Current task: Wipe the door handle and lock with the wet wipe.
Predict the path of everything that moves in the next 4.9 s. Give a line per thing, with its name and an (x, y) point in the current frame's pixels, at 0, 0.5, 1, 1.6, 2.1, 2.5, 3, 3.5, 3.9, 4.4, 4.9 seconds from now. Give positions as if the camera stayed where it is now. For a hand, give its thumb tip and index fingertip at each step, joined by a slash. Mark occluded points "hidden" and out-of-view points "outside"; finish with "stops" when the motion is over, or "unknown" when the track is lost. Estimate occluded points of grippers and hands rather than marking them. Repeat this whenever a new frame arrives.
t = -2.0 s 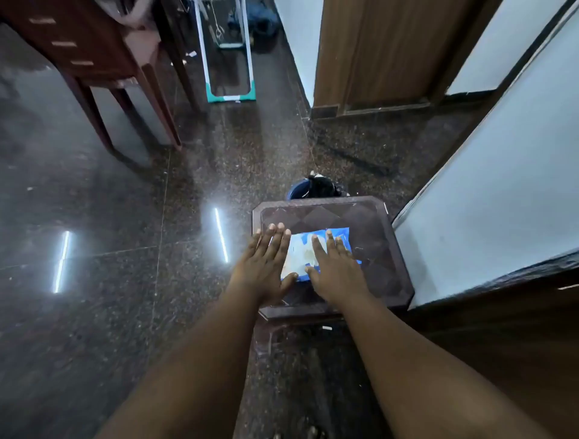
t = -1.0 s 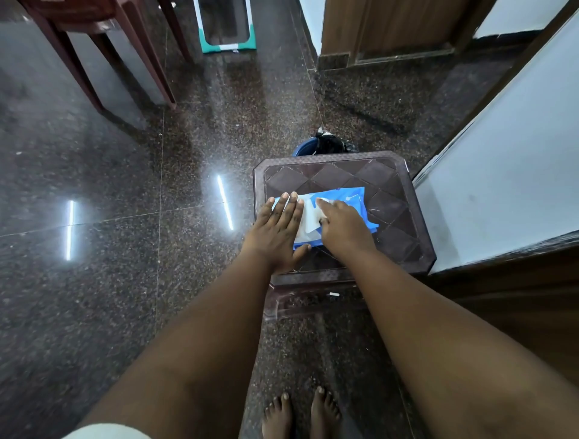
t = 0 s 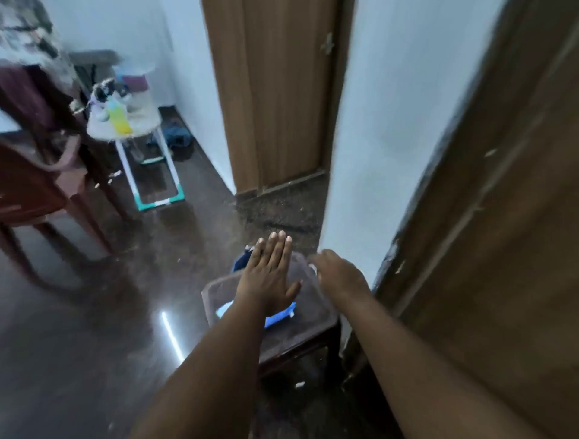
white wet wipe: (313, 267) outside hidden hidden hidden hidden hidden hidden hidden hidden hidden
left hand: (303, 276)/(287, 234) outside unknown
right hand: (314, 265)/(306, 260) outside unknown

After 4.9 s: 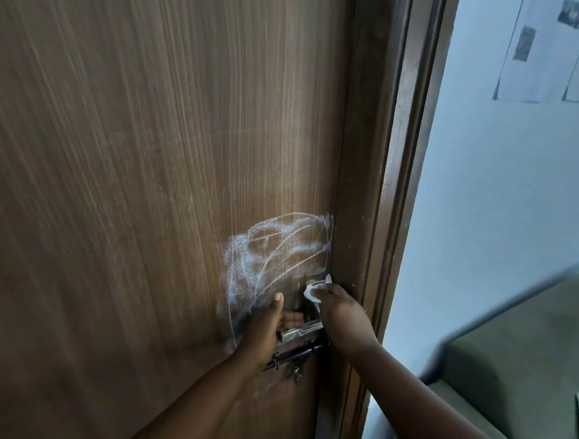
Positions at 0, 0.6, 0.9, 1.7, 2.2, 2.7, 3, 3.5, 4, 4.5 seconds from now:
white wet wipe: (316, 290) (315, 306) (316, 309) (305, 311) (327, 321) (334, 326) (328, 326) (298, 336) (335, 327) (294, 333)
left hand: (275, 293)/(304, 315) (273, 294)/(303, 317) (275, 295)/(302, 317) (271, 293)/(303, 317) (270, 294)/(302, 317) (262, 310)/(295, 321) (254, 314)/(296, 325) (259, 312)/(298, 329) stops
right hand: (322, 309)/(312, 292) (321, 309)/(312, 312) (335, 316)/(322, 322) (318, 318)/(302, 310) (335, 317)/(327, 318) (339, 332)/(341, 315) (330, 331)/(332, 320) (297, 344)/(297, 335) (337, 332)/(337, 320) (298, 350)/(293, 334)

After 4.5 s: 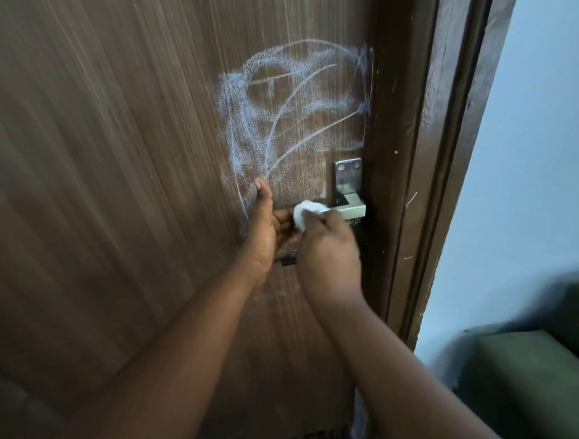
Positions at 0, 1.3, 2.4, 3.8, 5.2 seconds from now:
white wet wipe: (308, 214) (354, 240) (296, 233) (356, 194) hidden
left hand: (259, 183)/(319, 214) (244, 190)/(313, 214) (253, 179)/(316, 209) (297, 212)/(307, 217) unknown
right hand: (311, 233)/(309, 217) (355, 243)/(361, 231) (285, 232)/(283, 221) (349, 224)/(363, 184) unknown

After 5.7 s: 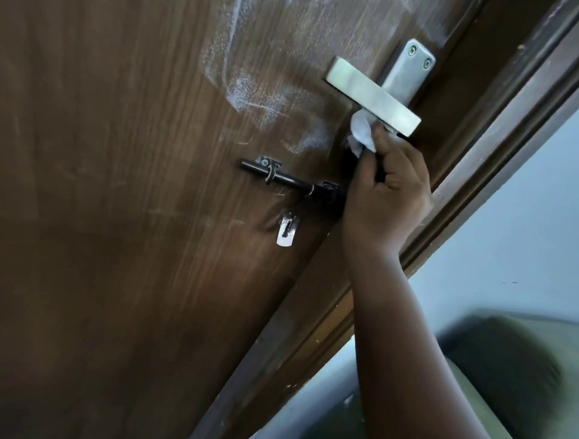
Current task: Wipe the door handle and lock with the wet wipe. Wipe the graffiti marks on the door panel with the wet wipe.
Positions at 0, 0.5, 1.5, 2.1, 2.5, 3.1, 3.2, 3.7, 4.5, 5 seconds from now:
white wet wipe: hidden hidden (362, 134) (440, 67) (379, 81) (417, 51) (417, 50) outside outside outside

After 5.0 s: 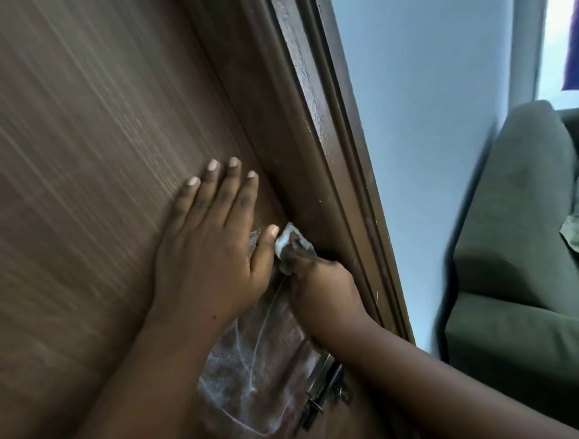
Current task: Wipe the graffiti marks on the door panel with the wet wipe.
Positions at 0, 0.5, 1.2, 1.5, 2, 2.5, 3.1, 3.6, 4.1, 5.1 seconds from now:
white wet wipe: (292, 245) (308, 281) (267, 231) (216, 280) (155, 349) (158, 356) (214, 415) (243, 429) outside (294, 379)
left hand: (265, 225)/(240, 173) (237, 216)/(239, 172) (156, 302)/(120, 219) (151, 342)/(114, 248) (167, 382)/(124, 259) (138, 410)/(132, 265) (144, 402)/(133, 269) unknown
right hand: (292, 271)/(275, 245) (303, 293)/(302, 286) (282, 246)/(270, 224) (237, 279)/(224, 267) (164, 370)/(145, 350) (181, 358)/(149, 351) (228, 420)/(207, 412) unknown

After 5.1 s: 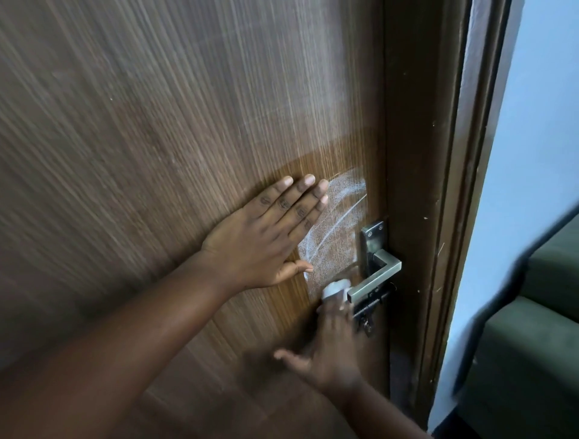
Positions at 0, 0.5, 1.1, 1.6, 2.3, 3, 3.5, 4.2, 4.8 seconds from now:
white wet wipe: (336, 291) (314, 264) (312, 203) (323, 289) (324, 195) (323, 225) (372, 204) (349, 252) (315, 282)
left hand: (316, 257)/(324, 185) (317, 234)/(291, 162) (321, 220)/(287, 146) (322, 223)/(288, 150) (319, 227)/(288, 155) (315, 221)/(286, 148) (316, 222)/(287, 150) (321, 224)/(289, 150) (321, 224)/(290, 149)
right hand: (272, 352)/(322, 300) (239, 345)/(298, 262) (249, 305)/(281, 208) (265, 371)/(312, 291) (261, 293)/(306, 196) (257, 314)/(307, 231) (300, 256)/(361, 194) (276, 308)/(344, 241) (257, 324)/(307, 267)

